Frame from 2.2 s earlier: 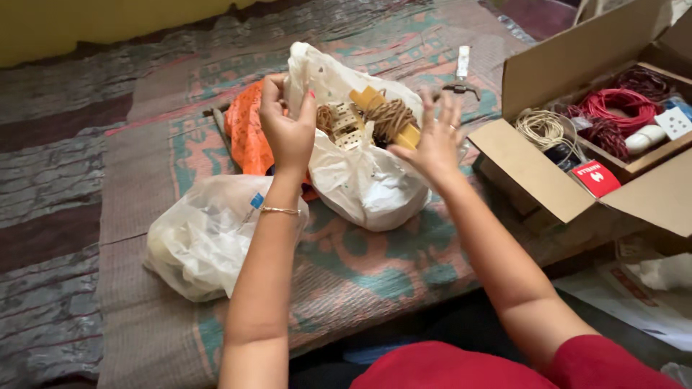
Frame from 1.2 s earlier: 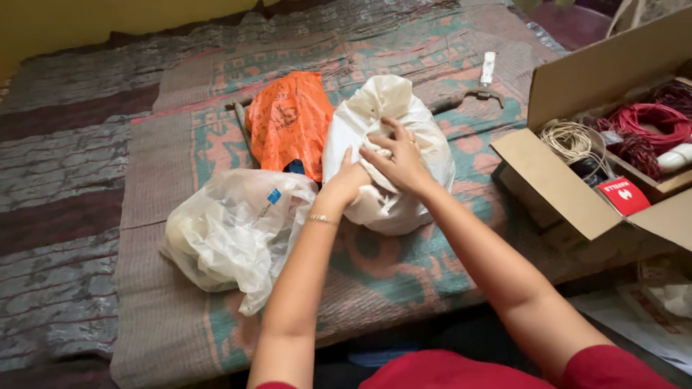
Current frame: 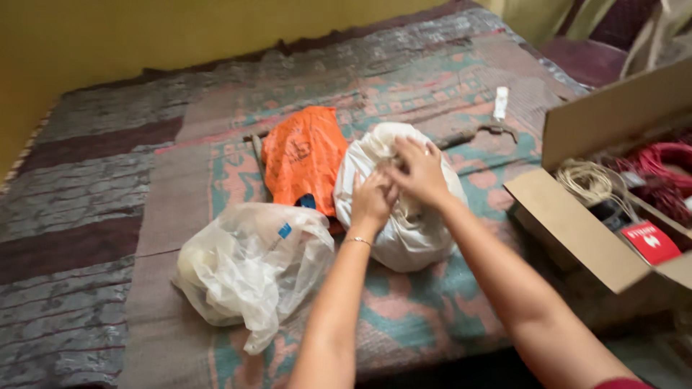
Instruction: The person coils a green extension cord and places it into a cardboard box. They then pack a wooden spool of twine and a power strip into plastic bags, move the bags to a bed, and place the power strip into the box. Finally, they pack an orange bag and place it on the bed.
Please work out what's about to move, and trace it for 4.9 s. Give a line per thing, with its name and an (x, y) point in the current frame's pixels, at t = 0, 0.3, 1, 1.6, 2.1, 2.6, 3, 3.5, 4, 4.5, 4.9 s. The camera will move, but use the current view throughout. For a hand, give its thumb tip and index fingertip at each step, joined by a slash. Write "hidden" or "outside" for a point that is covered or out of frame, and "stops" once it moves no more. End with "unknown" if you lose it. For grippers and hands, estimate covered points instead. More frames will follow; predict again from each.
right hand: (386, 169)/(396, 140) (390, 174)/(388, 161) (395, 175)/(389, 164) stops

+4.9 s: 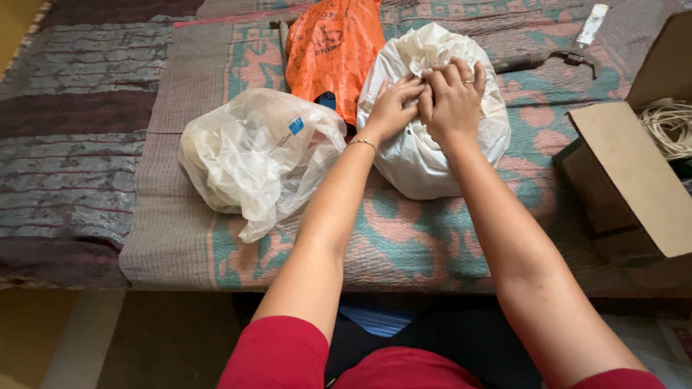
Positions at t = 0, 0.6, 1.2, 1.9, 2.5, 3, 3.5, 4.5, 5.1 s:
translucent plastic bag: (259, 155) (259, 155) (259, 155) (259, 155) (244, 178) (251, 167) stops
orange plastic bag: (333, 54) (333, 54) (333, 54) (333, 54) (321, 69) (314, 71) (324, 73) (325, 64) (346, 64)
left hand: (424, 104)/(429, 87) (401, 87)/(402, 80) (429, 103)/(408, 71) (445, 101)/(449, 68) (312, 186)/(292, 126) (326, 127)/(312, 134) (324, 126)/(312, 141) (304, 45)/(303, 82) (333, 49)/(334, 53)
right hand: (425, 88)/(425, 75) (457, 84)/(461, 65) (430, 151)/(442, 120) (450, 98)/(464, 74) (343, 116)/(346, 110) (332, 49)/(340, 47) (351, 89)/(349, 75) (361, 77)/(360, 64) (394, 32)/(381, 20)

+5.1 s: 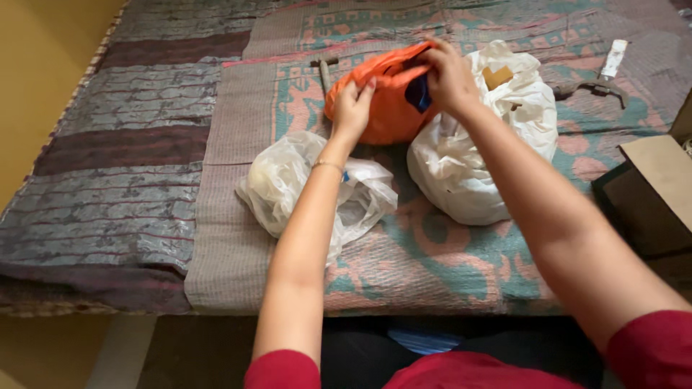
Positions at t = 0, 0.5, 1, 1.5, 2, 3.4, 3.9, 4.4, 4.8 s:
orange plastic bag: (384, 97) (382, 95) (406, 80) (378, 85) (302, 118) hidden hidden (475, 158) (475, 158)
cardboard box of cords and electrical parts: (651, 194) (651, 194) (651, 194) (651, 194) (651, 194) (656, 203) (637, 229) (634, 231) outside
left hand: (372, 83)/(371, 87) (370, 68)/(375, 61) (387, 54)/(386, 86) (377, 51)/(380, 58) (330, 114)/(308, 118) outside outside outside outside
right hand: (433, 69)/(421, 58) (442, 66)/(430, 53) (460, 54)/(458, 46) (514, 55)/(504, 29) outside outside outside outside outside

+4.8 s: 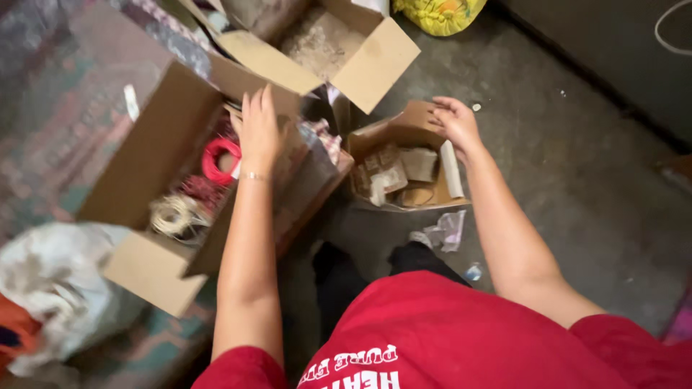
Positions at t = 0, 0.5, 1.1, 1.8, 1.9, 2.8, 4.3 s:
cardboard box of cords and electrical parts: (203, 184) (208, 181) (208, 181) (208, 181) (208, 181) (250, 183) (294, 178)
left hand: (288, 128)/(268, 91) (366, 122)/(364, 98) (366, 136)/(365, 117) (276, 147)/(260, 122) (232, 160)/(214, 139) (160, 197)/(127, 167) (158, 171)/(121, 151)
right hand: (436, 114)/(433, 103) (443, 119)/(437, 112) (453, 135)/(449, 129) (321, 115)/(314, 106) (277, 118)/(268, 109) (197, 180)/(193, 178) (179, 152)/(173, 121)

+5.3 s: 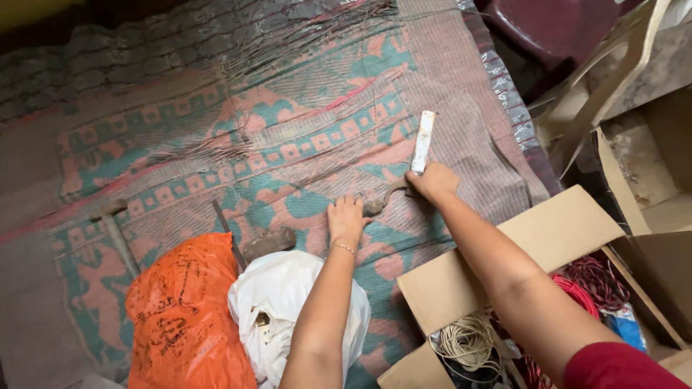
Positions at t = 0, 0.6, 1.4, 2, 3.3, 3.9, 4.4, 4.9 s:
sickle with wooden handle: (387, 197) (333, 160) (680, 329) (615, 377) (538, 339) (533, 330) (551, 351) (571, 353)
knife with white-wrapped blade: (423, 145) (439, 138) outside outside outside outside outside (647, 352)
left hand: (373, 222)/(360, 205) (339, 201)/(322, 203) outside/(639, 383) outside outside/(528, 375) (542, 376)/(521, 369) outside/(534, 375) outside/(541, 371)
right hand: (408, 176)/(426, 177) (445, 160)/(447, 173) outside outside outside outside (613, 366)/(626, 370) (571, 323)/(569, 313)

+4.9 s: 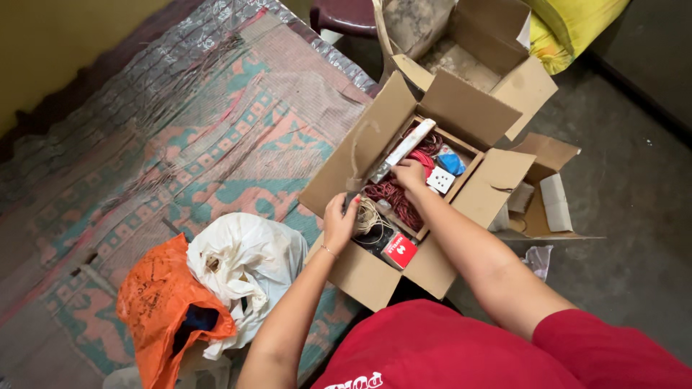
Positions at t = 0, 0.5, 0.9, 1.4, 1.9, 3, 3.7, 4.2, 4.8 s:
white plastic bag: (247, 272) (247, 272) (247, 272) (247, 272) (247, 272) (247, 272) (247, 272) (250, 303) (249, 284)
sickle with wooden handle: (355, 171) (417, 159) (410, 160) (417, 162) (425, 168) (433, 112) (447, 110) stops
left hand: (358, 198)/(351, 196) (410, 186)/(397, 184) (409, 185)/(393, 179) (410, 195)/(388, 182) (379, 198)/(370, 188) (373, 220)/(362, 210) (360, 230)/(346, 223) (282, 263)/(271, 257) (236, 310)/(212, 297)
right hand: (391, 167)/(392, 164) (460, 178)/(469, 170) (456, 189)/(465, 178) (460, 192)/(469, 178) (426, 203)/(408, 188) (444, 127)/(441, 107) (390, 173)/(381, 163) (294, 239)/(282, 228) (257, 305)/(249, 259)

